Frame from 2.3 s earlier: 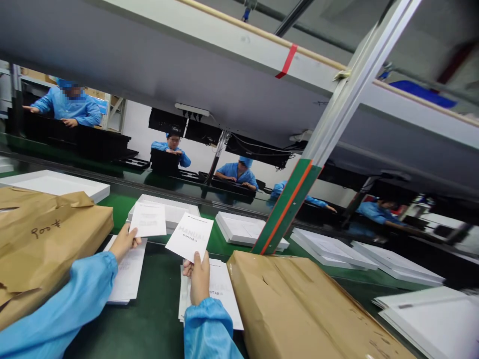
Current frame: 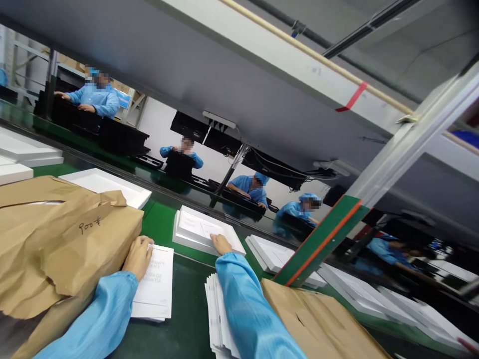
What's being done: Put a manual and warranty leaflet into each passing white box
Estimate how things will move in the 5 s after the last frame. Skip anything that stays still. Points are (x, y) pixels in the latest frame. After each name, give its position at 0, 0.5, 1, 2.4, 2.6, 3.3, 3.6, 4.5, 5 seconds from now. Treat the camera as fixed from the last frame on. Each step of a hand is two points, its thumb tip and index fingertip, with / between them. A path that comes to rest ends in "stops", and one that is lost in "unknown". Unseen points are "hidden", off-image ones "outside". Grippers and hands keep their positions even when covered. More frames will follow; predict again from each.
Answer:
white manual booklet: (213, 231) (216, 232) hidden (268, 255) stops
white warranty leaflet: (153, 282) (153, 282) (153, 282) (171, 264) (171, 268) (179, 271) (173, 264) (183, 256) (181, 255)
white manual booklet: (241, 320) (241, 320) (241, 320) (241, 320) (243, 321) (206, 257) (192, 268) stops
left hand: (150, 247)/(154, 245) (150, 247)/(155, 245) (150, 246)/(155, 244) (170, 253)/(168, 248) (172, 257)/(169, 252) (173, 252)/(177, 248) (181, 271)/(183, 251) (184, 264)/(181, 255) (182, 262)/(178, 252)

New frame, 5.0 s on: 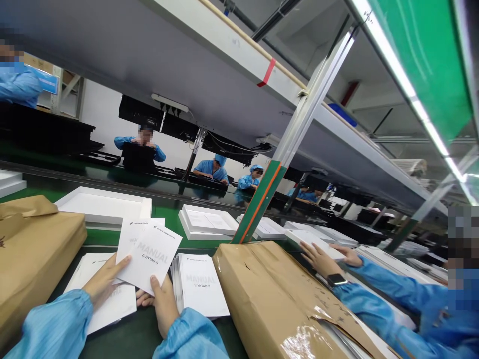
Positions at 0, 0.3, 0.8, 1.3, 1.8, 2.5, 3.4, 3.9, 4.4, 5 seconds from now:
white warranty leaflet: (133, 246) (128, 245) (119, 242) (122, 243) (121, 239) (121, 234) (126, 208) stops
white manual booklet: (153, 256) (149, 258) (144, 255) (151, 250) (149, 250) (154, 252) (149, 254) (169, 199) (158, 211) (157, 215)
left hand: (134, 253)/(134, 244) (132, 251)/(133, 243) (126, 252)/(132, 240) (124, 263)/(132, 239) (124, 262)/(132, 241) (117, 239)/(114, 235) (105, 212)/(103, 206) (105, 233)/(108, 231) (109, 234)/(111, 232) (94, 231)/(97, 228)
right hand: (155, 273)/(151, 266) (152, 273)/(148, 270) (149, 273)/(144, 277) (158, 267)/(156, 267) (153, 270)/(154, 270) (158, 270)/(155, 270) (154, 269)/(154, 266) (181, 208)/(183, 208) (177, 207)/(176, 207) (127, 299)/(132, 303)

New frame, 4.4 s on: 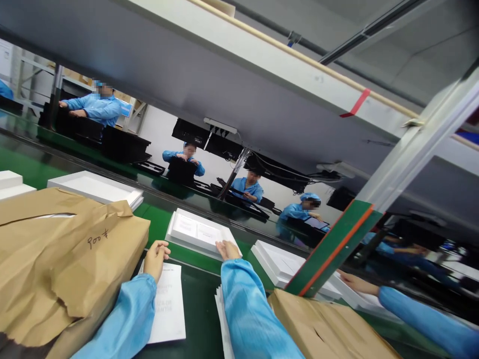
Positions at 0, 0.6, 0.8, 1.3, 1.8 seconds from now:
white manual booklet: (210, 234) (221, 244) stops
white warranty leaflet: (167, 301) (163, 302) (174, 299) (191, 280) (189, 290)
left hand: (167, 247)/(167, 245) (159, 243)/(160, 240) (154, 243)/(155, 241) (182, 262)/(182, 268) (181, 267)/(184, 275)
right hand: (225, 233)/(223, 232) (181, 324)/(185, 330) (198, 307)/(199, 321) (213, 299)/(208, 304) (206, 303)/(200, 301)

